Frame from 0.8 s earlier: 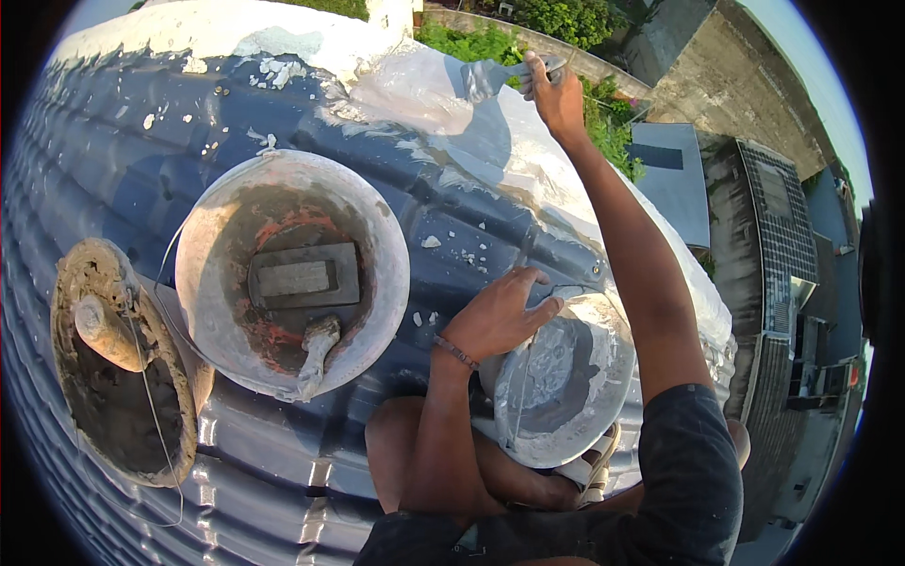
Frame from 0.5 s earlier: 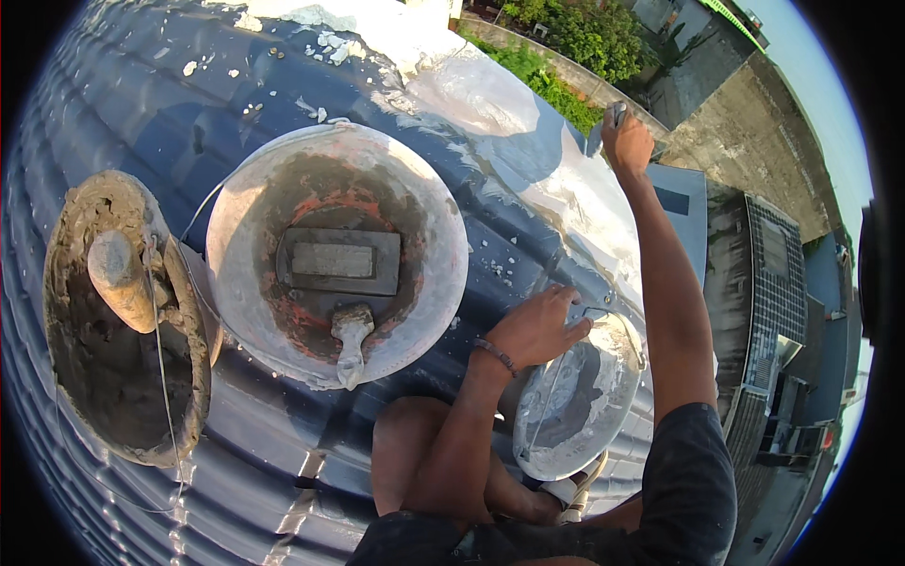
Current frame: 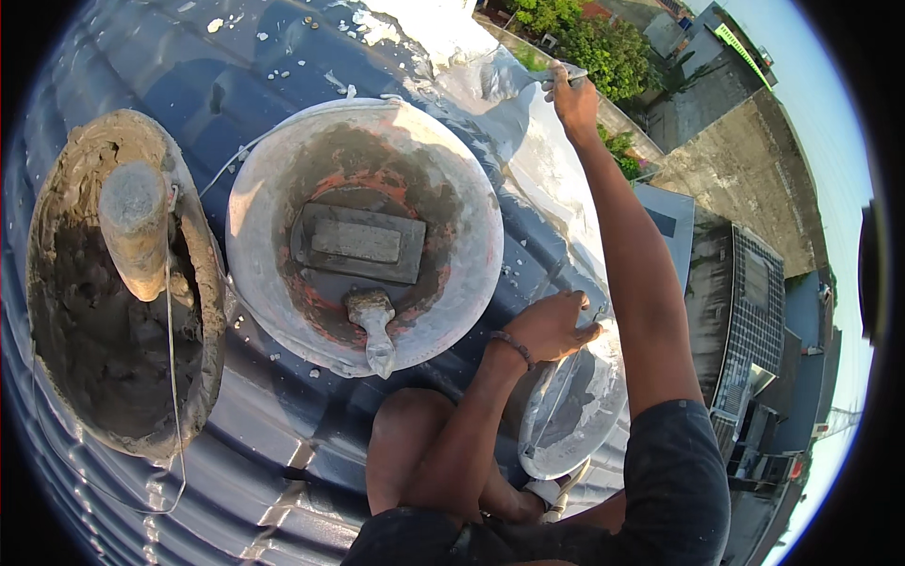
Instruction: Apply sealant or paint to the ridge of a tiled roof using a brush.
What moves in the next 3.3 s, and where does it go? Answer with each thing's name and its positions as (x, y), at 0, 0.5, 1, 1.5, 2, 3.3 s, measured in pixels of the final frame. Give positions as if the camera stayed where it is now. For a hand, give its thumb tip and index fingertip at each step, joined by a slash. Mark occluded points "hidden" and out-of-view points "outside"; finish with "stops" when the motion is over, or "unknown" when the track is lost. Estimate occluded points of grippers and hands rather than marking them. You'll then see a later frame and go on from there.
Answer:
wide paintbrush with gray sealant: (520, 75) (685, 375) (574, 410) (583, 416) stops
white bucket of gray sealant: (573, 399) (576, 399) (577, 400) (589, 406) (589, 406) (565, 390)
left hand: (597, 329)/(579, 303) (605, 328)/(587, 302) (590, 331)/(573, 301) (560, 325)/(550, 294) (543, 299)/(530, 280) (261, 399)/(235, 359)
right hand: (559, 61)/(556, 76) (731, 363)/(716, 371) (621, 422)/(631, 414) (645, 485)/(655, 476) (646, 494)/(652, 485) (603, 339)/(611, 293)

